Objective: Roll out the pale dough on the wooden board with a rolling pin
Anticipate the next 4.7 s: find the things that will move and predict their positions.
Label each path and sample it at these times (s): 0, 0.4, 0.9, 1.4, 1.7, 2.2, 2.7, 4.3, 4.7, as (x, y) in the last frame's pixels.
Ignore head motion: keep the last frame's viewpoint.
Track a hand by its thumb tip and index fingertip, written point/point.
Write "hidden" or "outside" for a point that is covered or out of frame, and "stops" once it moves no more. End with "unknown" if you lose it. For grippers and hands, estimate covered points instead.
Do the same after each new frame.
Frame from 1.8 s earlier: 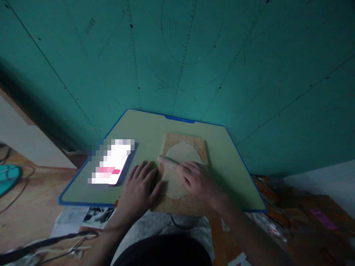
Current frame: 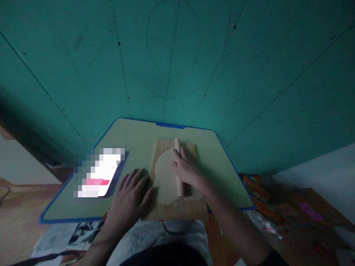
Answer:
wooden rolling pin: (179, 167) (174, 172) (169, 168) (168, 169) (188, 164) (178, 162) (165, 165) (170, 167) (170, 177)
left hand: (151, 187)/(150, 178) (151, 188)/(150, 178) (151, 187)/(150, 178) (150, 188)/(148, 178) (151, 188)/(149, 178) (150, 188)/(148, 177) (150, 188)/(148, 178) (167, 160)/(166, 157) (166, 184)/(164, 167)
right hand: (173, 161)/(174, 150) (174, 171)/(160, 160) (154, 182)/(151, 166) (149, 190)/(152, 170) (185, 169)/(186, 153) (177, 172)/(177, 155) (162, 185)/(163, 165) (181, 159)/(179, 155) (177, 182)/(179, 168)

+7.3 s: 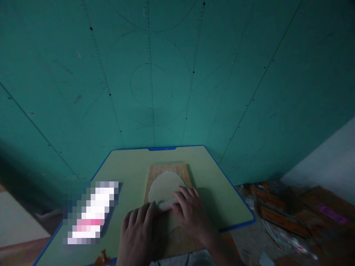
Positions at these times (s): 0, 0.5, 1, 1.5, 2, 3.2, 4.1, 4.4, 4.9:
wooden rolling pin: (163, 206) (163, 204) (163, 193) (164, 187) (164, 182) (163, 196) (164, 201) (164, 196) (164, 189)
left hand: (148, 223)/(154, 206) (160, 210)/(157, 197) (161, 185)/(159, 183) (160, 177)/(158, 177) (157, 168)/(156, 170) (162, 189)/(160, 190) (163, 205)/(157, 190) (164, 195)/(159, 181) (163, 179)/(160, 173)
right hand: (172, 202)/(172, 197) (174, 203)/(173, 194) (173, 182)/(174, 183) (173, 173)/(174, 176) (174, 165)/(174, 169) (175, 188)/(174, 186) (174, 206)/(174, 190) (173, 192)/(173, 183) (174, 175)/(172, 176)

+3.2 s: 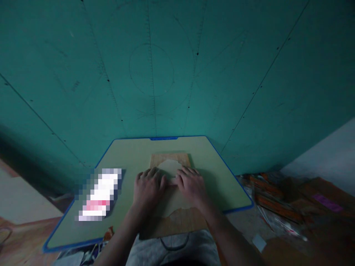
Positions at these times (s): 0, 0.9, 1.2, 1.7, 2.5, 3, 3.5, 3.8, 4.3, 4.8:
wooden rolling pin: (166, 182) (166, 186) (166, 182) (166, 175) (166, 171) (166, 178) (166, 190) (167, 190) (167, 184) (167, 179)
left hand: (164, 175)/(162, 177) (165, 190)/(160, 177) (166, 181)/(161, 169) (165, 167)/(162, 161) (160, 159)/(158, 155) (159, 170)/(159, 164) (161, 199)/(159, 185) (162, 201)/(159, 185) (165, 189)/(159, 183) (166, 179)/(159, 173)
right hand: (177, 175)/(176, 173) (176, 191)/(176, 177) (175, 178)/(175, 171) (176, 163)/(174, 164) (178, 157)/(176, 158) (181, 169)/(178, 164) (182, 195)/(180, 179) (181, 197)/(180, 181) (179, 188)/(178, 176) (176, 174)/(178, 170)

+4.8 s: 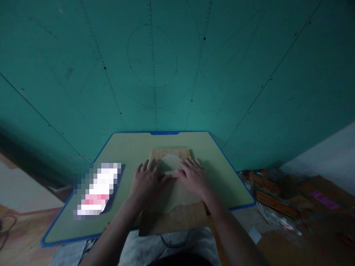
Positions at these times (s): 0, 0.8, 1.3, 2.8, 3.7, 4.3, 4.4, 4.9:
wooden rolling pin: (167, 174) (167, 171) (167, 180) (168, 179) (167, 167) (167, 176) (167, 176) (169, 184)
left hand: (167, 175)/(160, 168) (161, 162)/(158, 162) (161, 180)/(160, 173) (161, 183)/(158, 169) (161, 159)/(160, 161) (150, 168)/(154, 164) (149, 170)/(153, 165) (146, 182)/(149, 173)
right hand: (176, 170)/(179, 166) (178, 160)/(178, 160) (180, 179)/(179, 171) (181, 180)/(182, 169) (179, 157)/(178, 158) (183, 169)/(180, 170) (185, 171)/(179, 171) (190, 186)/(186, 177)

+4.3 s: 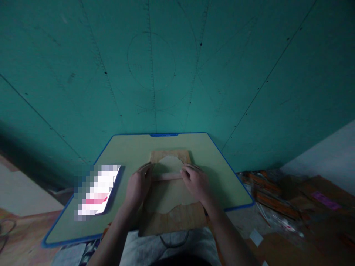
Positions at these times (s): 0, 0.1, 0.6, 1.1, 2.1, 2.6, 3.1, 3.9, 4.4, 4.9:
wooden rolling pin: (166, 177) (167, 177) (168, 185) (171, 191) (170, 178) (170, 171) (170, 164) (170, 167) (170, 180) (170, 195)
left hand: (150, 170)/(154, 165) (148, 171)/(153, 166) (145, 183)/(148, 174) (146, 183)/(150, 178) (152, 160)/(154, 161) (155, 154)/(155, 156) (158, 146)/(155, 148) (160, 150)/(158, 151) (162, 172)/(159, 171) (162, 208)/(160, 188)
right hand: (182, 170)/(179, 171) (184, 172)/(179, 172) (189, 186)/(185, 178) (203, 184)/(197, 183) (187, 161)/(184, 160) (183, 153)/(184, 155) (181, 146)/(183, 146) (178, 149)/(179, 150) (179, 169)/(178, 166) (182, 204)/(181, 187)

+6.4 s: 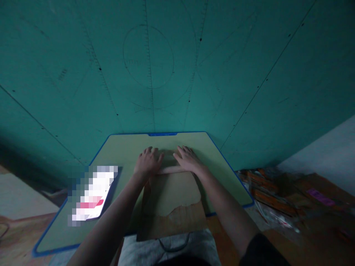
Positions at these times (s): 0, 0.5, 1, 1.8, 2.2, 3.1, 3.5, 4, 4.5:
wooden rolling pin: (168, 170) (168, 165) (167, 172) (166, 194) (166, 203) (219, 167) (211, 169) (208, 169) (205, 168)
left hand: (162, 154)/(157, 151) (159, 147)/(159, 149) (157, 157)/(155, 157) (161, 201)/(157, 187) (154, 224)/(159, 201) (174, 206)/(174, 187) (172, 204)/(175, 202) (166, 207)/(173, 208) (171, 228)/(175, 206)
right hand: (173, 154)/(177, 147) (177, 146)/(176, 147) (180, 159)/(177, 157) (182, 198)/(180, 184) (190, 224)/(186, 199) (222, 181)/(219, 191) (219, 182)/(215, 192) (216, 183)/(213, 191) (215, 183)/(213, 191)

